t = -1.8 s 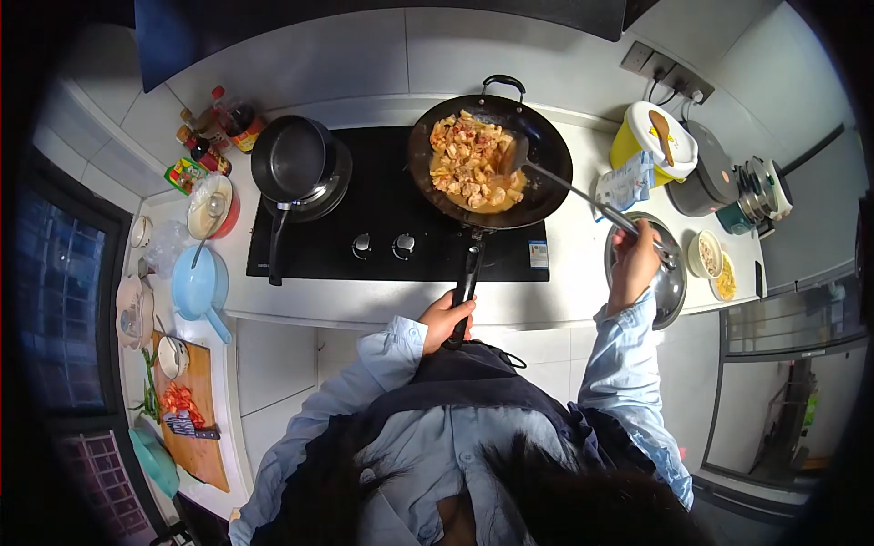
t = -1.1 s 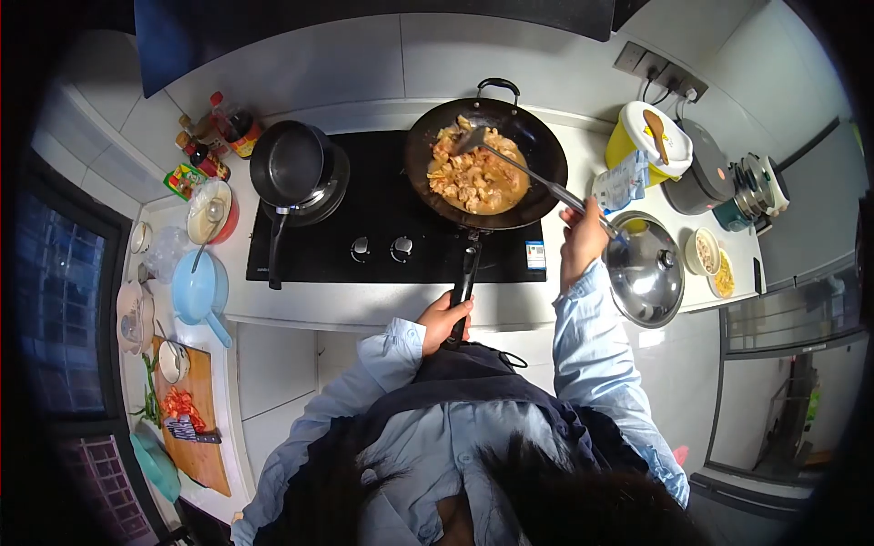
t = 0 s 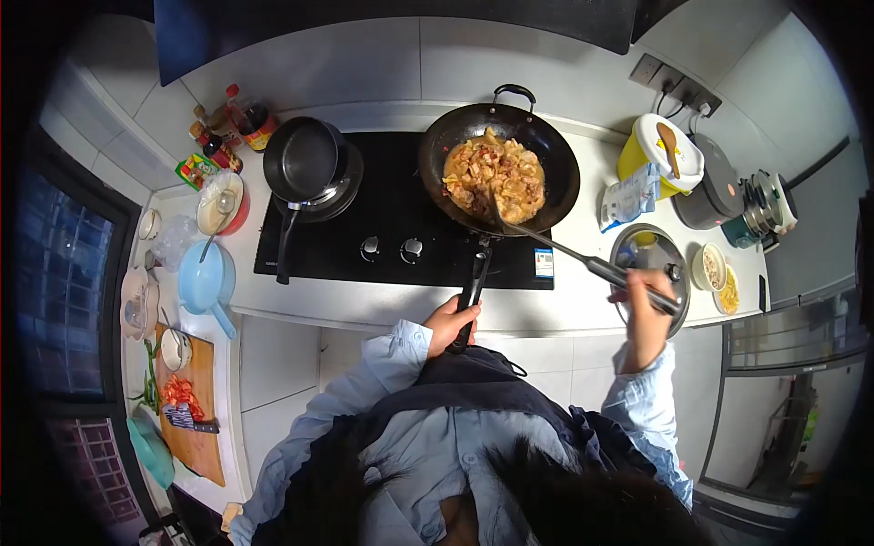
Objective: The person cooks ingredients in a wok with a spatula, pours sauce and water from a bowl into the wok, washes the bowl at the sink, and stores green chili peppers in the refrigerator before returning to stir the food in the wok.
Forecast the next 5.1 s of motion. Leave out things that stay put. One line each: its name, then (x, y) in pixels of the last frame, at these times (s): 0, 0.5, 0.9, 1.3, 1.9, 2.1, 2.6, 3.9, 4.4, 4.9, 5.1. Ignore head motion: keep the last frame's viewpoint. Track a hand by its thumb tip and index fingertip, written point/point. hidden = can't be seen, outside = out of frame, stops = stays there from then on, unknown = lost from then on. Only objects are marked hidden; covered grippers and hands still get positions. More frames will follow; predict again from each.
metal spatula: (567, 251) (548, 200) (543, 241) stops
patterned cleaver: (187, 422) (187, 422) (187, 422) (187, 422) (187, 422) (187, 422) (187, 422) (170, 414) (155, 401) (175, 414) (189, 425)
left hand: (479, 307)/(480, 307) (475, 304)/(475, 308) (471, 308)/(471, 308) (407, 361)/(413, 352) (263, 453)/(271, 444) (247, 454)/(255, 446) (207, 433)/(210, 435) (178, 451)/(171, 439) (161, 438)/(156, 427) (184, 456)/(174, 443) (198, 468)/(187, 455)
right hand: (632, 272)/(628, 271) (621, 240)/(606, 242) (566, 279)/(542, 288) (586, 374)/(468, 362) unknown

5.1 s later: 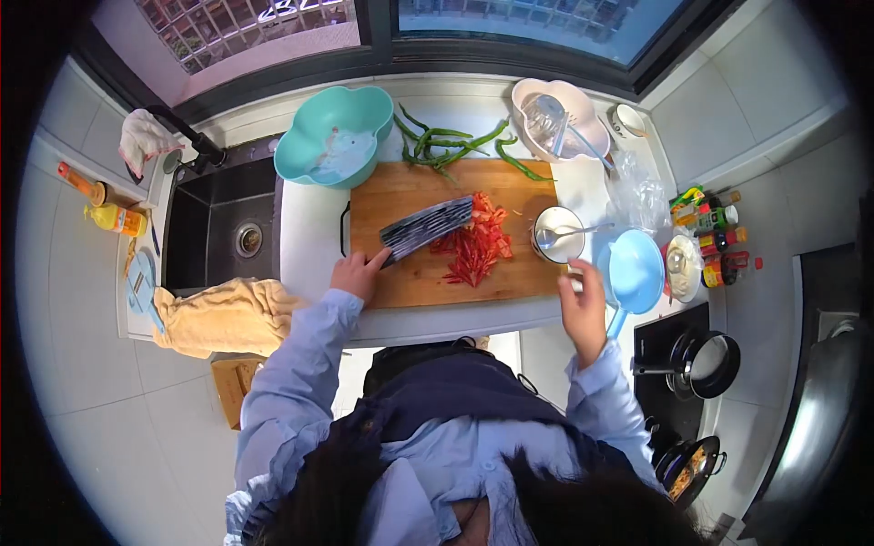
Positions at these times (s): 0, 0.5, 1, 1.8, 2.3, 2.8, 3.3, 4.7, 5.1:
bunch of green chili peppers: (448, 145) (450, 143) (473, 135) (497, 125) (637, 346) outside outside outside outside
left hand: (373, 274)/(386, 250) (441, 162)/(415, 131) (467, 151)/(449, 129) (521, 160)/(506, 124) (604, 394)/(646, 360) outside outside outside outside
right hand: (564, 278)/(572, 262) (511, 166)/(517, 163) (497, 154)/(497, 158) (516, 126)/(499, 128) (656, 356)/(657, 337) outside outside outside unknown

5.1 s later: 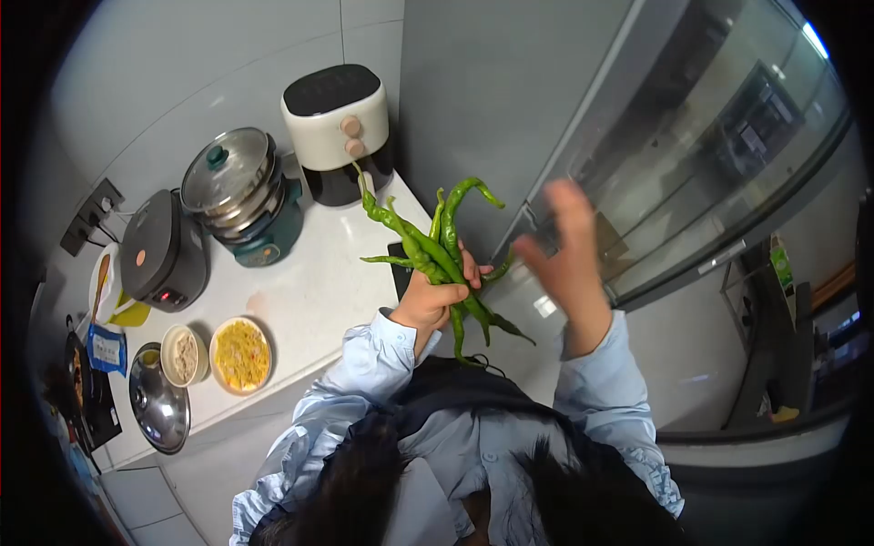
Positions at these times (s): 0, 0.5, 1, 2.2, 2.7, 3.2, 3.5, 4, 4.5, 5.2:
bunch of green chili peppers: (442, 262) (463, 209) (539, 231) (623, 55) (554, 38) hidden hidden hidden hidden hidden
refrigerator door: (696, 150) (674, 117) (704, 144) (746, 165) (752, 165) (736, 126) (690, 155) (631, 258) hidden hidden
left hand: (470, 290)/(463, 243) (473, 229)/(477, 191) (549, 244)/(549, 205) (599, 52)/(600, 43) (616, 62)/(601, 42) (510, 245)/(504, 222) (364, 333)/(349, 319) (305, 497)/(287, 497) outside unknown
right hand: (524, 246)/(560, 189) (579, 153)/(625, 128) (650, 224)/(686, 196) (709, 277)/(721, 265) (699, 276)/(715, 258) (640, 244)/(675, 218) (593, 181)/(635, 164) (409, 273)/(420, 231) (152, 458)/(125, 446) unknown

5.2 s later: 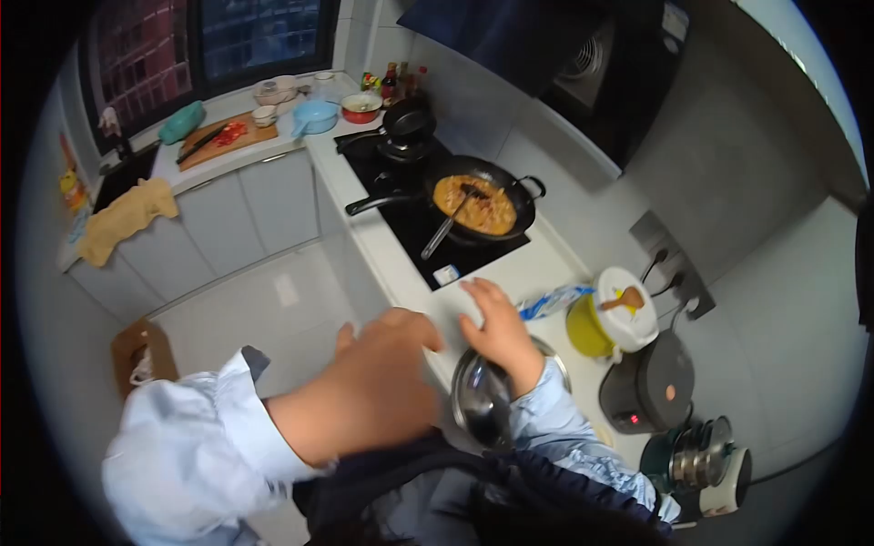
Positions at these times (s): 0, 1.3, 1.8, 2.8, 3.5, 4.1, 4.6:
metal spatula: (449, 221) (449, 221) (448, 208) (415, 174) (437, 182) (439, 179) (461, 176)
left hand: (401, 386)/(424, 350) (382, 93)/(408, 79) (370, 196)/(372, 192) (378, 199)/(375, 206) stops
right hand: (469, 318)/(471, 284) (437, 243)/(462, 216) (413, 230)/(428, 212) (382, 181)/(386, 170) (410, 184)/(411, 173) (410, 182)/(411, 172) (433, 179)/(435, 166)

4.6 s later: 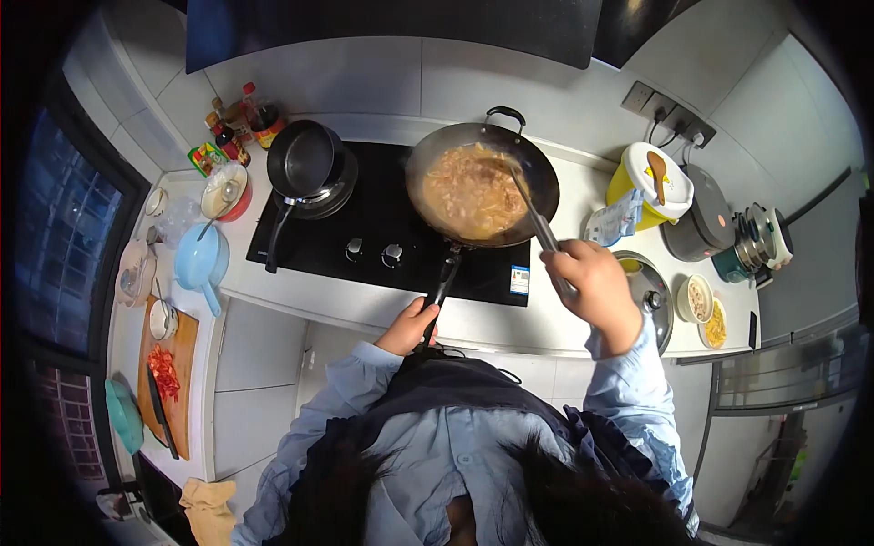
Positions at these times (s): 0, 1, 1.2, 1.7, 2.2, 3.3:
metal spatula: (538, 222) (516, 242) (527, 235) (532, 236) (535, 228) (503, 201)
right hand: (561, 280)/(552, 266) (521, 328)/(512, 319) (524, 315)/(517, 306) (517, 316)/(512, 307) (530, 309)/(521, 297) (531, 262)/(522, 253)

